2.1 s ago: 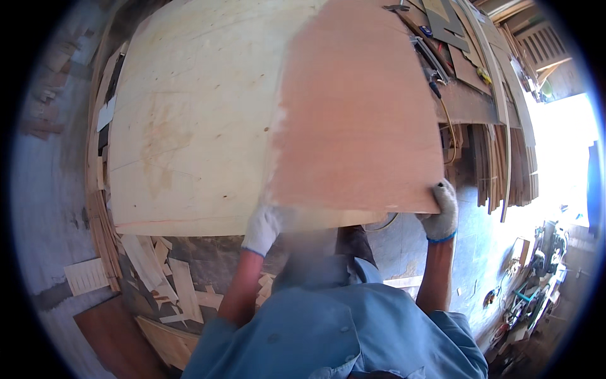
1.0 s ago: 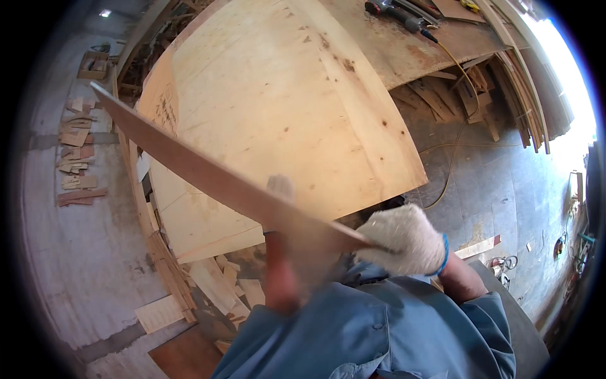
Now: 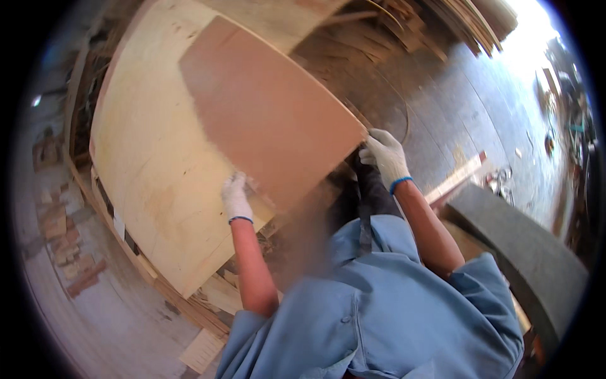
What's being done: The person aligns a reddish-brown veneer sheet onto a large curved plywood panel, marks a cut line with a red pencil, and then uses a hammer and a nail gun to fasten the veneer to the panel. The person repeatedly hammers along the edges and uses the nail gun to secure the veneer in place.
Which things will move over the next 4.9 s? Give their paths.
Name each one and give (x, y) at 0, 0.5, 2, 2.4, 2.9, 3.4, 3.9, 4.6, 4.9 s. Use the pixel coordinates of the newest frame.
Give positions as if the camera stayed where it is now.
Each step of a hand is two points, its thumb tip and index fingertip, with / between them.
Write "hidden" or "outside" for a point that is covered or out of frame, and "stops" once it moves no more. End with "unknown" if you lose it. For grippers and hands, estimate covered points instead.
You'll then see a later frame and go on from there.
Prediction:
reddish-brown veneer sheet: (267, 114) (270, 115) (268, 109) (266, 111) (267, 115) (259, 101) (256, 100) (256, 100) (262, 108)
left hand: (240, 173)/(243, 175) (234, 172)/(236, 173) (281, 210)/(262, 191) (281, 213)/(262, 191) (279, 212)/(262, 191) (285, 207)/(267, 188) (289, 205)/(272, 190) (286, 210)/(269, 189) (284, 210)/(268, 188)
right hand: (368, 138)/(365, 134) (358, 145)/(352, 140) (344, 124)/(346, 112) (344, 126)/(347, 114) (340, 116)/(342, 107) stops

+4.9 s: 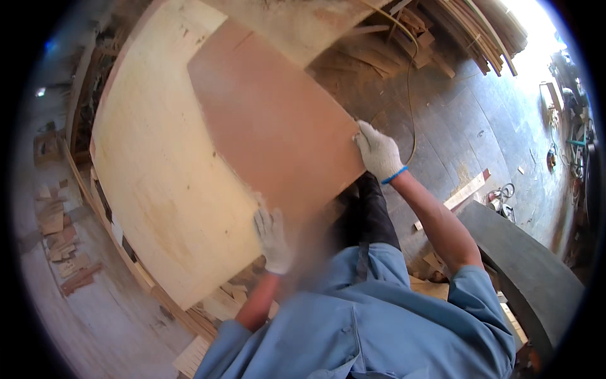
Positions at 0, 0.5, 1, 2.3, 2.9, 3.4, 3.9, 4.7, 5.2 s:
reddish-brown veneer sheet: (275, 123) (287, 144) (269, 124) (252, 87) (251, 85) (254, 87) (252, 87) (251, 85) (245, 93)
red pencil: hidden hidden hidden outside outside outside outside outside (188, 14)
left hand: (291, 229)/(277, 208) (299, 225)/(278, 205) (289, 223)/(271, 204) (266, 73)/(249, 65) (264, 76)/(250, 66) (263, 76)/(248, 68) (265, 75)/(249, 66) (268, 69)/(251, 62) (271, 67)/(254, 60)
right hand: (361, 137)/(360, 124) (364, 127)/(365, 122) (366, 141)/(362, 131) outside outside outside outside outside (198, 16)/(203, 30)

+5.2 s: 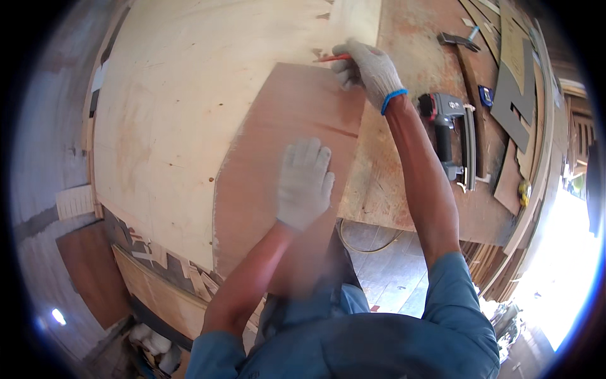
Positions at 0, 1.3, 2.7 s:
red pencil: (341, 57) (333, 48) (299, 43)
right hand: (352, 37)/(335, 52) (339, 46)/(336, 56) (309, 29)/(316, 33)

